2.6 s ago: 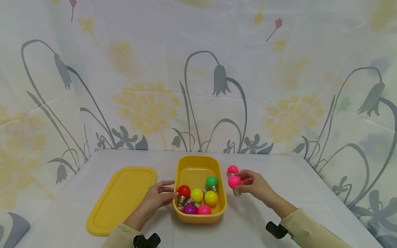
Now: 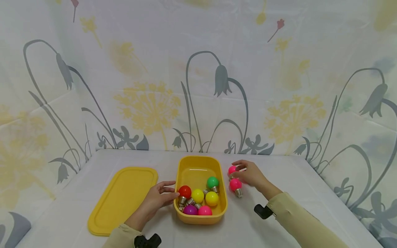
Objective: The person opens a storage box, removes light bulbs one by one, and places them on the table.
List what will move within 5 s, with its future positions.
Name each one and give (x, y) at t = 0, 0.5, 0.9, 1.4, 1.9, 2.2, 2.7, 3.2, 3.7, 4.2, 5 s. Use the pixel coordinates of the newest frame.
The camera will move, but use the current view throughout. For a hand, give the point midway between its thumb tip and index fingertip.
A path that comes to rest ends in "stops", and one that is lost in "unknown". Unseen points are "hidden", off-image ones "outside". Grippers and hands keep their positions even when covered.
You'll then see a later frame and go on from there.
green light bulb: (213, 184) (213, 184) (213, 184) (213, 184) (197, 179) (188, 182) (185, 182) (185, 181) (187, 178) (192, 179) (223, 190)
right hand: (232, 169) (221, 164) (208, 164) (199, 170) (197, 176) (196, 176) (189, 182) (188, 180) (190, 177) (195, 179) (225, 189)

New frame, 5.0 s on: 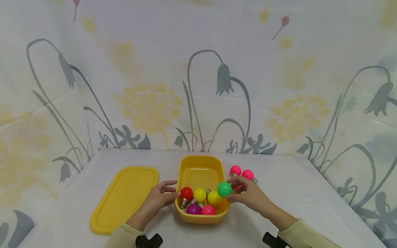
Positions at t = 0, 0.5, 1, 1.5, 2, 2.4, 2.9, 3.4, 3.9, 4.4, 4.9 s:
green light bulb: (225, 189) (245, 183) (250, 182) (250, 185) stops
right hand: (227, 188) (247, 183) (252, 182) (252, 185) (252, 184) (254, 178) (250, 171) (241, 166) (233, 163) (223, 160) (209, 158)

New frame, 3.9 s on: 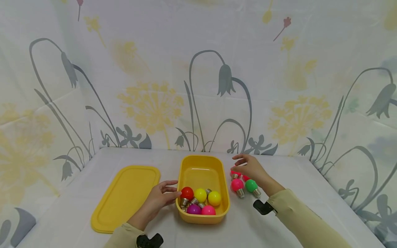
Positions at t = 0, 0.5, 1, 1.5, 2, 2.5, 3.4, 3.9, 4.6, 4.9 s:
red light bulb: (187, 194) (187, 194) (187, 194) (187, 194) (187, 194) (186, 192) (194, 179) (209, 171) (233, 175) (244, 177)
right hand: (233, 164) (223, 160) (209, 158) (194, 163) (186, 180) (188, 192) (196, 178) (211, 169) (235, 173) (245, 175)

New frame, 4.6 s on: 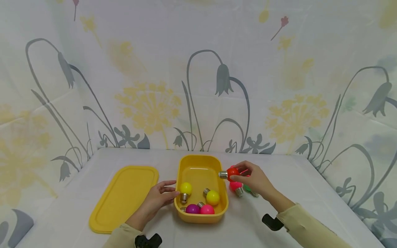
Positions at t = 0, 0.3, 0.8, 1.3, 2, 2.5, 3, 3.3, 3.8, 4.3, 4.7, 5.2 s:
red light bulb: (231, 174) (242, 176) (258, 178) (267, 181) (264, 184) stops
right hand: (234, 172) (243, 174) (260, 176) (269, 178) (267, 181) (265, 172) (252, 168) (244, 165) (232, 162) (220, 161) (210, 160) (195, 164)

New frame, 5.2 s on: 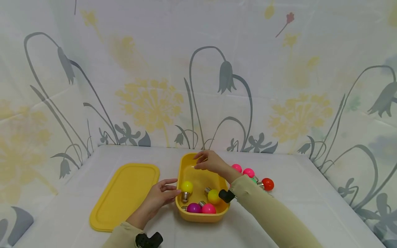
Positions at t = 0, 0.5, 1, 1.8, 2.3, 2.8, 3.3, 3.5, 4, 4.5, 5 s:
yellow light bulb: (187, 188) (187, 188) (186, 191) (201, 174) (220, 171) (238, 180) (247, 191) (248, 193) (247, 197) (246, 197) (249, 203)
right hand: (196, 163) (189, 179) (188, 189) (204, 172) (224, 170) (241, 179) (249, 189) (250, 191) (250, 195) (248, 193) (247, 185)

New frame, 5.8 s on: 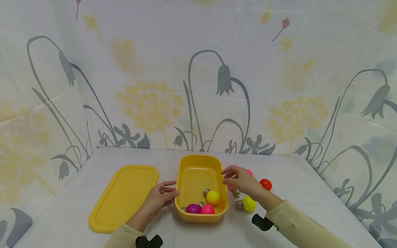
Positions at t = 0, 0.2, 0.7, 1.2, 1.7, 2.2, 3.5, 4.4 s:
yellow light bulb: (212, 197) (212, 197) (196, 192) (187, 181) (187, 181) (186, 182) (205, 177) (227, 183)
right hand: (223, 177) (215, 180) (198, 179) (196, 171) (190, 180) (189, 182) (208, 177) (229, 184)

